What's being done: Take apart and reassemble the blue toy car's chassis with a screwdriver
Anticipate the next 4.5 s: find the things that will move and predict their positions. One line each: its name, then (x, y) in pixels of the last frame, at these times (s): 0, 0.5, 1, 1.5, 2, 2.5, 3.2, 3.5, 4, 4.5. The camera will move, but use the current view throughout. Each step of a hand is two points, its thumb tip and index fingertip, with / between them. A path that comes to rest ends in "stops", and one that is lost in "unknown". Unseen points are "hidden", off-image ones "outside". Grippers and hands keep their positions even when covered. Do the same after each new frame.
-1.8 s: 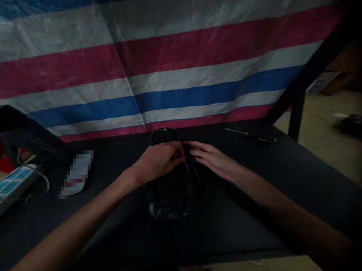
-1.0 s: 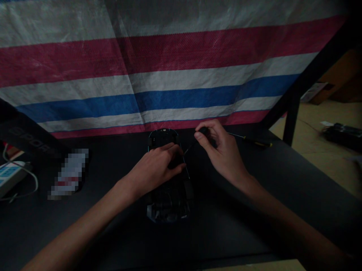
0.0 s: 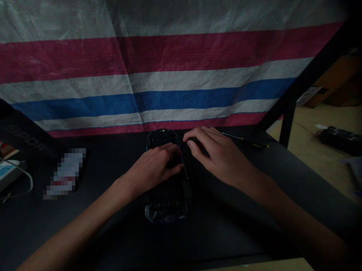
small black-handled screwdriver: (192, 143) (195, 143) (194, 144) (192, 134) (185, 136) (183, 139) (184, 140) (185, 137) stops
right hand: (192, 145)/(185, 146) (194, 141)/(191, 145) (193, 142)/(190, 146) (182, 132)/(192, 138) (178, 140)/(180, 139) (182, 144)/(175, 140) (179, 143)/(177, 143) (180, 142)/(178, 140) (183, 142)/(180, 142) (183, 139)/(177, 140)

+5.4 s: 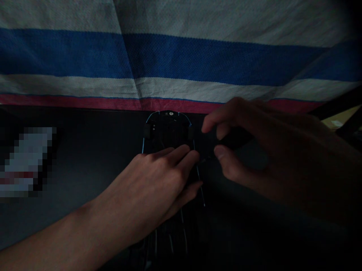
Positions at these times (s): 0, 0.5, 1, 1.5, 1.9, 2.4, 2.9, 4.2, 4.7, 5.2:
small black-handled screwdriver: (227, 145) (230, 149) (231, 149) (228, 154) (235, 150) (234, 149) (226, 147) (226, 151) (246, 144) (224, 161)
right hand: (216, 145)/(209, 140) (215, 145)/(223, 154) (223, 151)/(211, 145) (218, 156)/(208, 148) (220, 147)/(220, 152) (215, 148)/(215, 147) (218, 154)/(209, 148) (243, 157)/(231, 176) (253, 152)/(254, 125) (231, 164)/(216, 144)

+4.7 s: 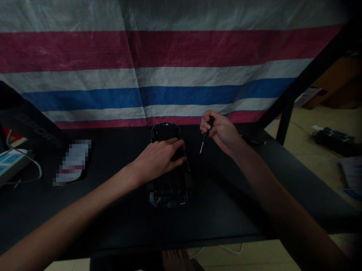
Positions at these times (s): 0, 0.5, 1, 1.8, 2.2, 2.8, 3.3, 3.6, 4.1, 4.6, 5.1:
small black-handled screwdriver: (206, 133) (202, 149) (199, 150) (197, 147) (191, 144) (197, 134) (199, 133) (198, 134) (190, 130) (192, 131) (190, 134)
right hand: (210, 137)/(207, 123) (206, 149)/(196, 139) (203, 150)/(192, 141) (197, 146)/(191, 137) (191, 144)/(187, 139) (198, 135)/(198, 124) (195, 139)/(191, 129) (191, 138)/(190, 131) (187, 134)/(180, 131) (185, 138)/(186, 136) (183, 141)/(179, 138)

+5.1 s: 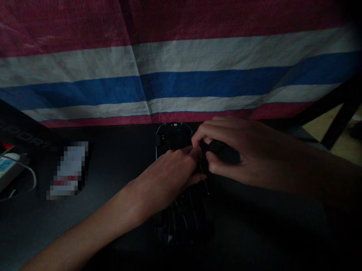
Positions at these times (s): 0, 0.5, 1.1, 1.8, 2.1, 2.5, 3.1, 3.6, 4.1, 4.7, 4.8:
small black-handled screwdriver: (213, 148) (214, 140) (212, 140) (209, 146) (211, 151) (235, 139) (234, 166) (234, 167) stops
left hand: (205, 178)/(202, 169) (207, 176)/(206, 164) (206, 177)/(205, 163) (204, 176)/(194, 168) (205, 177)/(195, 170) (208, 176)/(201, 168) (205, 173)/(198, 167) (203, 163)/(197, 162) (201, 173)/(197, 171) (203, 167)/(199, 169) (206, 167)/(201, 168)
right hand: (202, 157)/(196, 152) (207, 147)/(200, 142) (203, 146)/(199, 145) (220, 154)/(210, 163) (224, 162)/(208, 156) (242, 140)/(231, 120) (238, 164)/(224, 147) (238, 165)/(225, 148) (237, 165)/(223, 149) stops

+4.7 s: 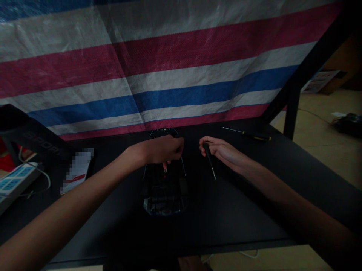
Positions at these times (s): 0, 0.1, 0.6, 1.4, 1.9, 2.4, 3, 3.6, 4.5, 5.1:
blue toy car with black chassis: (165, 174) (164, 174) (163, 174) (163, 174) (164, 172) (165, 173) (172, 171) (175, 174) stops
small black-handled screwdriver: (210, 159) (209, 159) (209, 160) (209, 159) (211, 155) (207, 155) (203, 153) (203, 131) (149, 125) (145, 132)
left hand: (181, 156)/(180, 158) (183, 155)/(181, 157) (186, 155)/(184, 155) (202, 154)/(194, 152) (174, 136)/(175, 133) (149, 147)/(150, 131) (152, 151)/(146, 132) (153, 151)/(155, 136) stops
right hand: (211, 155)/(200, 145) (211, 155)/(200, 145) (211, 155)/(200, 146) (210, 155)/(200, 146) (212, 150)/(203, 144) (209, 146)/(201, 143) (203, 143)/(202, 135) (208, 125)/(207, 126) (143, 128)/(142, 130) (137, 134)/(140, 137)

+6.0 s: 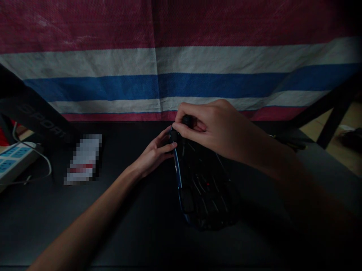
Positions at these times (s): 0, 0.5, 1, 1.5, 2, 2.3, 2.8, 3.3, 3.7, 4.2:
small black-handled screwdriver: (187, 123) (183, 132) (182, 133) (185, 138) stops
right hand: (175, 129)/(179, 130) (170, 133)/(170, 136) (172, 134)/(172, 136) (177, 145)/(167, 138) (177, 141)/(174, 144) (175, 141)/(173, 141) (175, 143)/(175, 145) (181, 145)/(173, 142) (179, 148)/(171, 145) (176, 139)/(176, 142)

